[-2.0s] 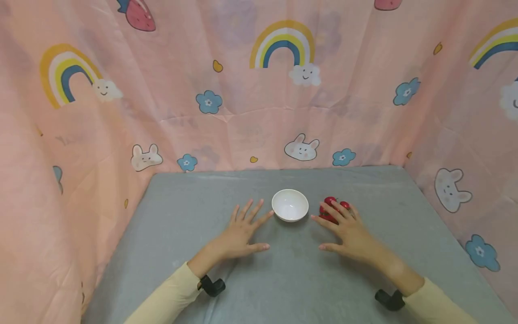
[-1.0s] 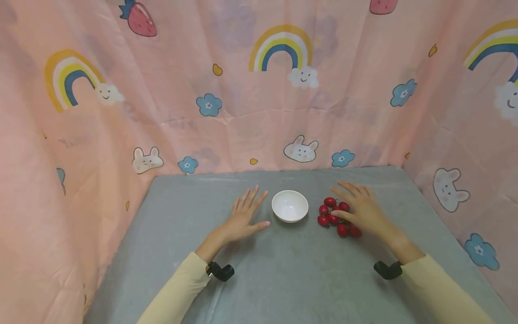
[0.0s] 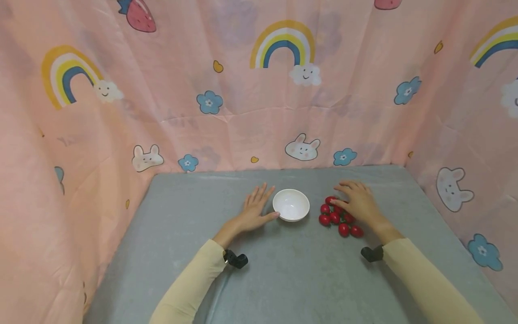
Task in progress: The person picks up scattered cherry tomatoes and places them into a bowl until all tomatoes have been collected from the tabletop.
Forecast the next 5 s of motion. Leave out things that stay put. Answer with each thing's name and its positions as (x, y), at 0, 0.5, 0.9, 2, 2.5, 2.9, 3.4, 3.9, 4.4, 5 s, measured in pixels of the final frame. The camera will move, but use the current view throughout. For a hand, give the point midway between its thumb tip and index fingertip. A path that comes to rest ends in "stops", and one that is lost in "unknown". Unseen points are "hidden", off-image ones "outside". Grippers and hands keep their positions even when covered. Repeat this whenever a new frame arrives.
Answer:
red cherry tomato: (330, 200) (330, 200) (330, 200) (331, 197) (329, 194) (328, 192) (322, 189) (314, 189) (306, 190) (296, 196)
right hand: (339, 194) (338, 198) (338, 199) (338, 197) (336, 194) (335, 192) (329, 189) (320, 189) (313, 191) (302, 195)

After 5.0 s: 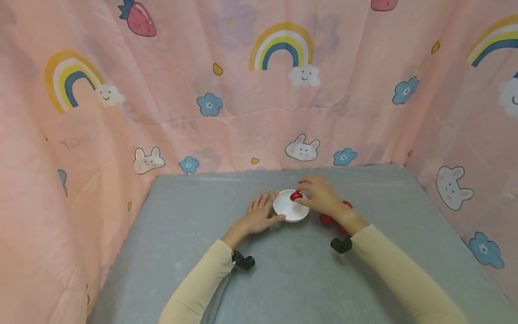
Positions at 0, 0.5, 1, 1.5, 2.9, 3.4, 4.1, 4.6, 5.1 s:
red cherry tomato: (296, 196) (293, 200) (292, 203) stops

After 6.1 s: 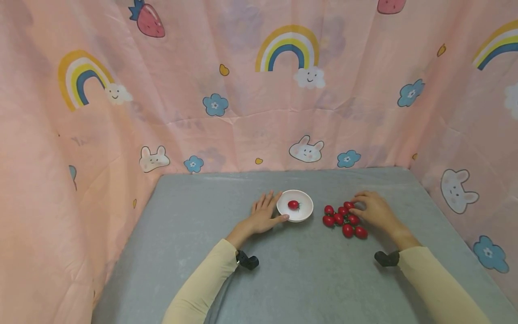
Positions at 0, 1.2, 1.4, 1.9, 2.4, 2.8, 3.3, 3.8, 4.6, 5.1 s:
red cherry tomato: hidden (348, 202) (346, 199) (335, 195) (323, 193) (313, 193) (302, 197) (295, 200) (294, 205) (294, 205)

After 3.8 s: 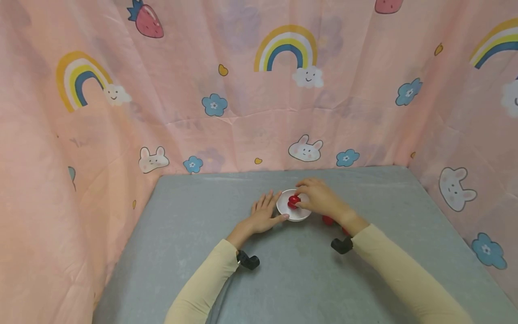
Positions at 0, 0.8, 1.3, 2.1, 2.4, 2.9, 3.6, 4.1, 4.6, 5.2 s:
right hand: (302, 200) (301, 201) (304, 200) (315, 195) (322, 195) (331, 199) (337, 207) stops

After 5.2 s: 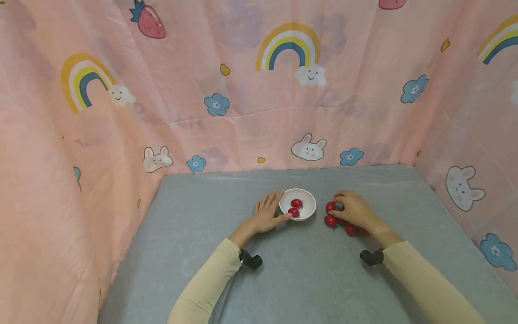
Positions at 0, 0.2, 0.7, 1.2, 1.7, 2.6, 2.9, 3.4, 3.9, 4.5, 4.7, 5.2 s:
red cherry tomato: (330, 207) (331, 205) (328, 198) (320, 194) (310, 195) (305, 202) (303, 209) stops
right hand: (337, 208) (338, 206) (335, 200) (328, 196) (317, 195) (311, 203) (312, 203) (315, 200) (320, 198) (331, 201) (334, 207) (336, 216)

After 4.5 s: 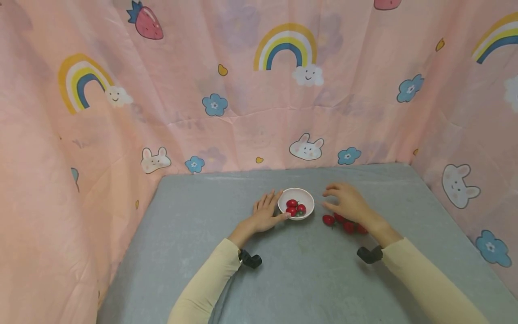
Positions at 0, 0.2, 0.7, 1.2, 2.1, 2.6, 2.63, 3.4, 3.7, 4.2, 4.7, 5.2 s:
red cherry tomato: (329, 220) (329, 220) (329, 220) (328, 220) (329, 216) (329, 217) (329, 217) (329, 216) (329, 215) (327, 207) (319, 197) (307, 193)
right hand: (329, 200) (332, 205) (334, 215) (334, 218) (332, 215) (334, 217) (334, 217) (334, 218) (333, 216) (332, 208) (324, 198) (313, 194)

